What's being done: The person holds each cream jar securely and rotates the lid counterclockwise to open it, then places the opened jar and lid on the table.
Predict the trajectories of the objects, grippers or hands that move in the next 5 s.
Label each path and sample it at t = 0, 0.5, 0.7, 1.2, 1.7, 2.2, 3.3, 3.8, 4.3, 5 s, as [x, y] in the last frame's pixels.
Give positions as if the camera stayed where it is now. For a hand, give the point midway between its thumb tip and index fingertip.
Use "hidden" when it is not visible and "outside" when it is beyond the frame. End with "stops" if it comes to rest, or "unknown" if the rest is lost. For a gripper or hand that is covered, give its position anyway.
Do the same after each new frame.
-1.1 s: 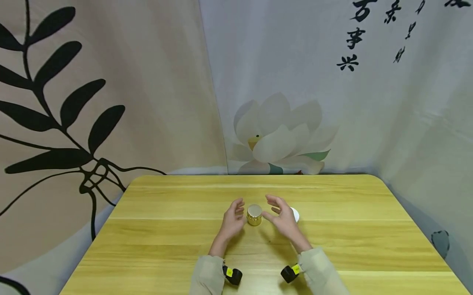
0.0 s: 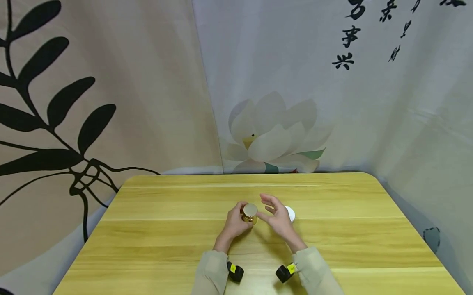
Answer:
gold cream jar: [249, 218] [249, 218] [249, 216] [251, 210] [253, 206] [256, 205] stops
gold jar lid with white lining: [250, 211] [249, 210] [249, 209] [251, 202] [255, 197] [259, 195] stops
left hand: [247, 214] [247, 215] [247, 213] [249, 207] [252, 202] [256, 202] [258, 204] stops

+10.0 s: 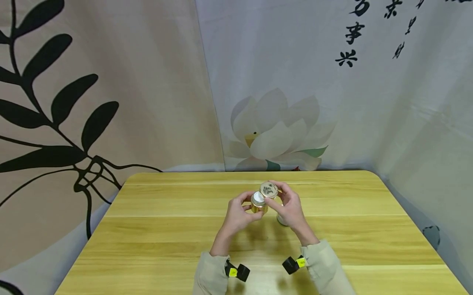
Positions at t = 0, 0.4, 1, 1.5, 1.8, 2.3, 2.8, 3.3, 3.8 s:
gold cream jar: [259, 203] [256, 202] [251, 202] [249, 202] [248, 202] [247, 204] [244, 204] stops
gold jar lid with white lining: [268, 191] [278, 193] [289, 196] [298, 201] [303, 204] [310, 207] [314, 215] [313, 224] [313, 232]
left hand: [256, 203] [253, 203] [248, 203] [246, 203] [245, 204] [244, 205] [241, 205] stops
right hand: [262, 191] [271, 193] [282, 196] [291, 199] [297, 203] [302, 207] [305, 213] [303, 222] [303, 231]

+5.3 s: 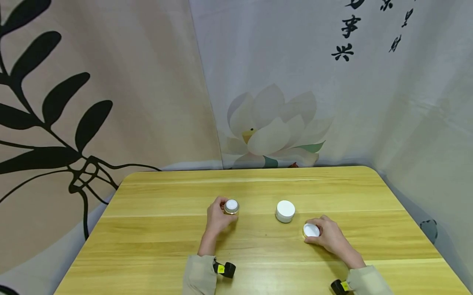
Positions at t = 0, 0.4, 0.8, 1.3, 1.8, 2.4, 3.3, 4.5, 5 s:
white cream jar: [285, 215] [285, 215] [285, 215] [285, 215] [285, 215] [285, 215] [284, 216] [280, 212] [276, 207]
white jar lid: [285, 208] [285, 208] [285, 208] [285, 208] [285, 208] [285, 208] [285, 210] [281, 206] [276, 201]
left hand: [229, 210] [229, 213] [228, 214] [229, 215] [234, 204] [262, 206] [279, 213] [275, 210] [272, 204]

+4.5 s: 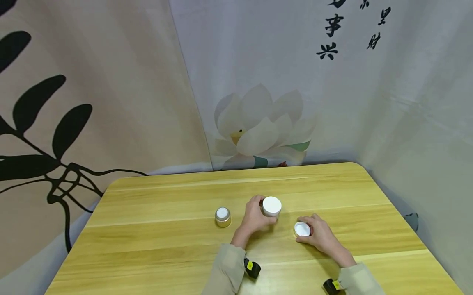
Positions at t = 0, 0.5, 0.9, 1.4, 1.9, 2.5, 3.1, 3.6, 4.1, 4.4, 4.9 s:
white cream jar: [271, 211] [267, 206] [262, 197] [257, 188] [255, 184] [255, 183] [260, 187] [258, 188] stops
white jar lid: [272, 205] [268, 200] [263, 190] [257, 180] [255, 176] [255, 174] [260, 177] [260, 178] stops
left hand: [267, 209] [263, 203] [258, 193] [252, 186] [251, 182] [251, 180] [255, 183] [255, 184] stops
right hand: [292, 230] [293, 231] [293, 232] [294, 227] [295, 208] [283, 193] [269, 182] [255, 180] stops

